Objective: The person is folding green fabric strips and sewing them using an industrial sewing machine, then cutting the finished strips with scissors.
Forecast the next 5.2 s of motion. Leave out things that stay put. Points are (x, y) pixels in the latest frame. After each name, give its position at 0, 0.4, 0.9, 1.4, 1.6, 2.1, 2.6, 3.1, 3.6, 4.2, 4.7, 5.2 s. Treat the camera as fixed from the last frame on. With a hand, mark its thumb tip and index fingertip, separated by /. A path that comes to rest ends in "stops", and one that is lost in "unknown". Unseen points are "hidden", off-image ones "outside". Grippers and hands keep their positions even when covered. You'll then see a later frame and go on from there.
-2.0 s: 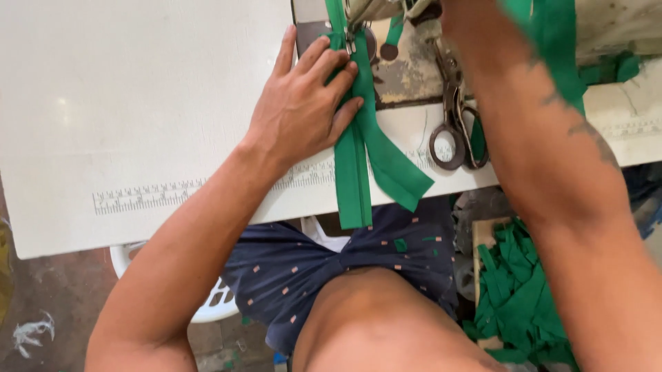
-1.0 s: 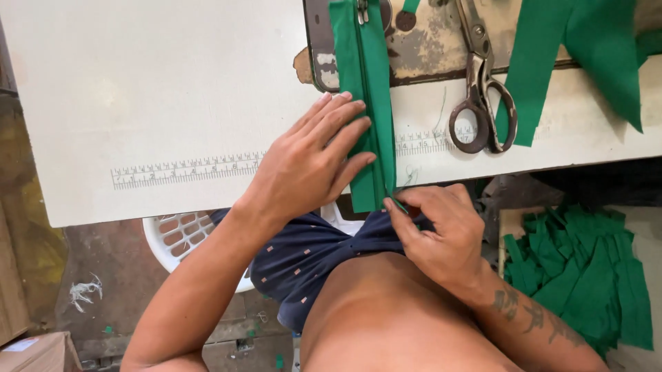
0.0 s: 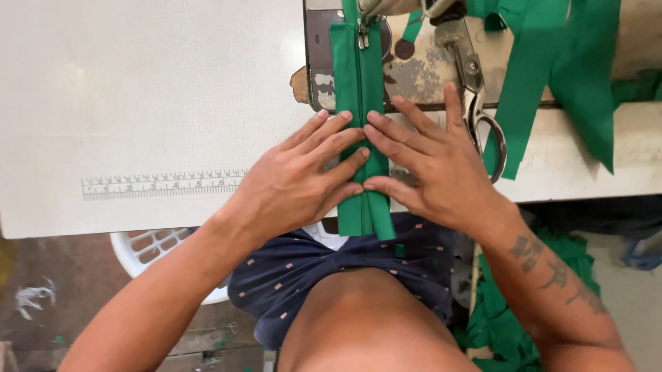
green zipper with fabric strips on both sides: (362, 126) (357, 108) (344, 58) (351, 50) (362, 59) (365, 69) (366, 67) (366, 67) (361, 73) (358, 56) (343, 12) (348, 15)
left hand: (365, 186)/(367, 152) (360, 188)/(363, 145) (352, 138)/(348, 103) (369, 144)/(362, 107) (386, 181)/(399, 142) (360, 139)/(367, 107) (370, 147)/(375, 120) (367, 155)/(371, 132) (358, 156)/(371, 137) (354, 144)/(356, 115) (342, 114)/(358, 82) (344, 135)/(360, 107)
right hand: (368, 182)/(363, 127) (363, 178)/(360, 126) (367, 128)/(354, 84) (367, 193)/(384, 145) (363, 199)/(377, 172) (368, 184)/(387, 177) (374, 167)/(390, 181) (372, 167)/(386, 178) (370, 155)/(363, 114) (370, 148)/(359, 112) (373, 115)/(362, 80) (363, 141)/(357, 112)

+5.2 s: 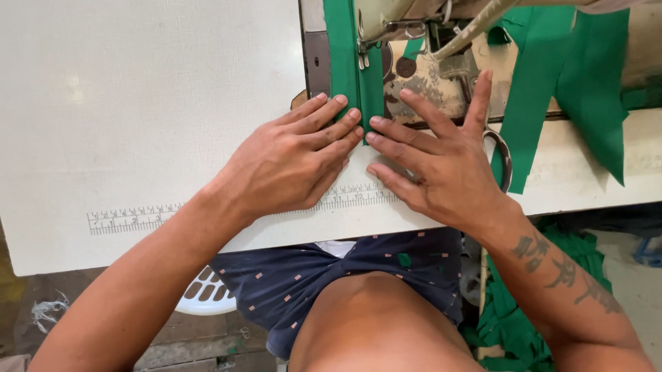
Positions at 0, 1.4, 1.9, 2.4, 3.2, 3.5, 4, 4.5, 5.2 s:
green zipper with fabric strips on both sides: (349, 46) hidden outside outside (217, 212) (222, 213) (227, 217) (345, 219) hidden
large metal scissors: (494, 145) (494, 145) (494, 145) (494, 145) (417, 249) (399, 249) (410, 243) (487, 115) (472, 118)

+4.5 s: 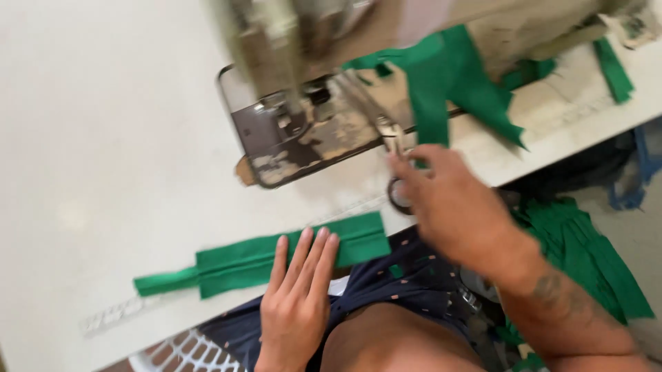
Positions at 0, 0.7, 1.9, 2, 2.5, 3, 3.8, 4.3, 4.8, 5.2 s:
narrow green zipper tape: hidden (586, 247) (465, 256) (402, 316) (239, 204) stops
green fabric strip: hidden hidden hidden hidden hidden (480, 142) (336, 301) (315, 289) (330, 296) (337, 324)
right hand: (397, 203)/(382, 159) (656, 293)/(636, 264) (506, 255)/(497, 241) (458, 339)/(429, 342) (395, 232)/(387, 204) (508, 158)/(521, 156) (354, 351)/(335, 277) (345, 276)/(350, 264) (341, 290)/(333, 259) (351, 300)/(355, 302)

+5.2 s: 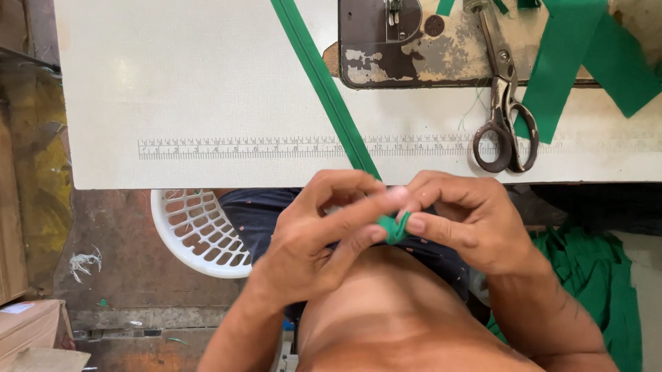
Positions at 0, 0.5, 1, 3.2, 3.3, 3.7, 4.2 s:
narrow green zipper tape: (326, 88) (326, 88) (326, 88) (326, 88) (326, 88) (326, 88) (342, 95)
green fabric strip: (393, 227) (390, 198) (396, 202) (332, 128) (329, 123) (334, 127) (342, 130)
left hand: (373, 218)/(396, 196) (390, 205)/(401, 178) (398, 243)/(399, 167) unknown
right hand: (409, 216)/(409, 220) (400, 241)/(395, 189) (407, 202)/(411, 197) (379, 223)/(388, 226) (376, 221)/(386, 221) (380, 221)/(391, 225) (384, 221)/(394, 227)

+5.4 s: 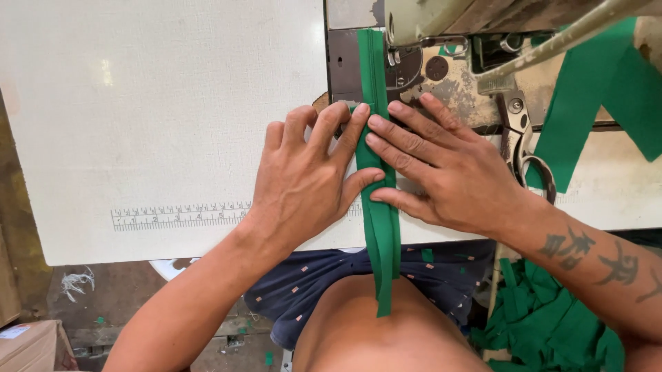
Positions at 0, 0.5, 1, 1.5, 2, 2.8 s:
narrow green zipper tape: (381, 153) (379, 150) (380, 152) (397, 148) (400, 147) (398, 137)
green fabric strip: (375, 207) (367, 201) (367, 204) (380, 189) (382, 188) (383, 172)
left hand: (385, 172)/(362, 108) (379, 165)/(360, 104) (380, 164)/(359, 101) (392, 148)/(384, 78) (397, 149)/(378, 94) (399, 134)/(381, 75)
right hand: (372, 196)/(365, 133) (370, 213)/(369, 126) (371, 200)/(366, 127) (383, 180)/(385, 109) (382, 177)/(385, 109) (389, 161)/(389, 90)

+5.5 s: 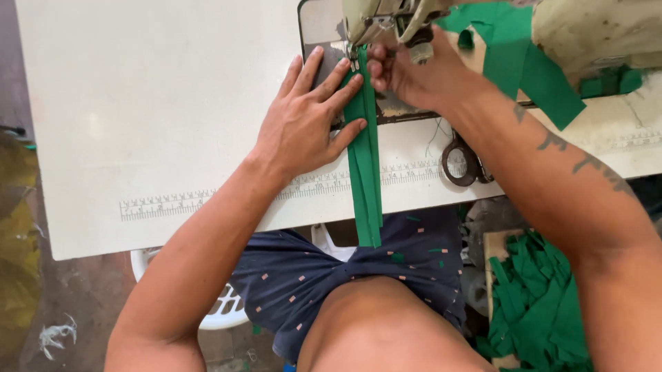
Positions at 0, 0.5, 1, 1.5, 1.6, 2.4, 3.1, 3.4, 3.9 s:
narrow green zipper tape: (370, 124) (373, 127) (379, 125) (380, 124) (380, 124) (380, 127) (376, 115) (376, 116) (376, 110)
green fabric strip: (360, 150) (362, 150) (368, 149) (370, 146) (370, 146) (369, 146) (365, 145) (364, 144) (364, 135)
left hand: (367, 123)/(363, 72) (344, 171)/(375, 149) (362, 172)/(380, 148) (374, 168)/(377, 128) (375, 170)/(378, 129) (375, 171)/(381, 137) (370, 170)/(376, 139) (362, 122)/(353, 101) (363, 128)/(354, 91)
right hand: (420, 31)/(403, 23) (407, 228)/(380, 238) (384, 232)/(379, 244) (382, 234)/(380, 243) (383, 231)/(378, 243) (381, 237)/(382, 249) (367, 184)/(369, 130) (366, 184)/(365, 135) (366, 178)/(364, 134)

